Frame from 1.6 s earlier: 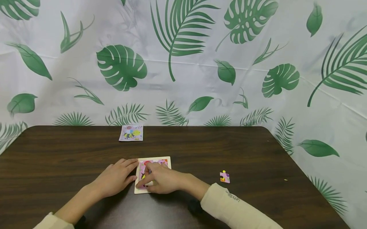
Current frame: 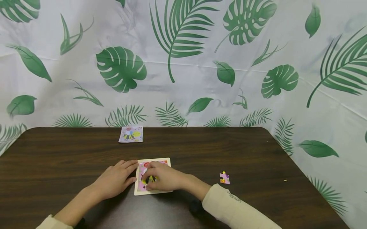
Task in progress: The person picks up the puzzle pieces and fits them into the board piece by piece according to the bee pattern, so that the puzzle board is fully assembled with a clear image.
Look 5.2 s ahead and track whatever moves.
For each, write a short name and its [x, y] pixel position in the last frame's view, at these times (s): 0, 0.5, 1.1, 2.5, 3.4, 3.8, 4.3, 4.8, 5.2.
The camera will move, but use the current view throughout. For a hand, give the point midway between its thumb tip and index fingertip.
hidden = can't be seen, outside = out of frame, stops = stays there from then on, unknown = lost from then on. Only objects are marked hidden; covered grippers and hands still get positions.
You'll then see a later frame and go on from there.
pink puzzle piece with yellow and black bee stripes: hidden [209, 193] [209, 193] [209, 192] [185, 182] [169, 182] [156, 184] [153, 184] [152, 184]
right hand: [147, 184] [170, 174] [201, 181] [214, 193] [189, 182] [174, 183] [162, 186] [159, 186] [159, 186]

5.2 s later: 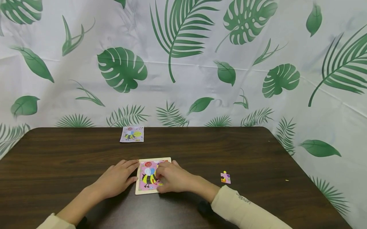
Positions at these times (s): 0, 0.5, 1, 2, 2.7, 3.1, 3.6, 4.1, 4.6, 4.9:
right hand: [159, 185] [156, 185] [156, 185] [182, 177] [225, 175] [229, 179] [229, 180] [229, 180] [228, 179] [224, 177]

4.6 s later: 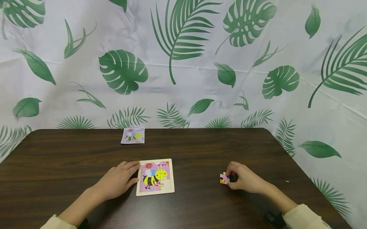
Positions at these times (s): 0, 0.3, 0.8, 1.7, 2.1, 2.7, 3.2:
pink corner puzzle piece with a yellow tab and orange patch: [225, 179] [220, 176] [200, 175] [168, 184] [164, 184] stops
right hand: [229, 180] [224, 178] [205, 176] [173, 186] [170, 186] [169, 186] [167, 185]

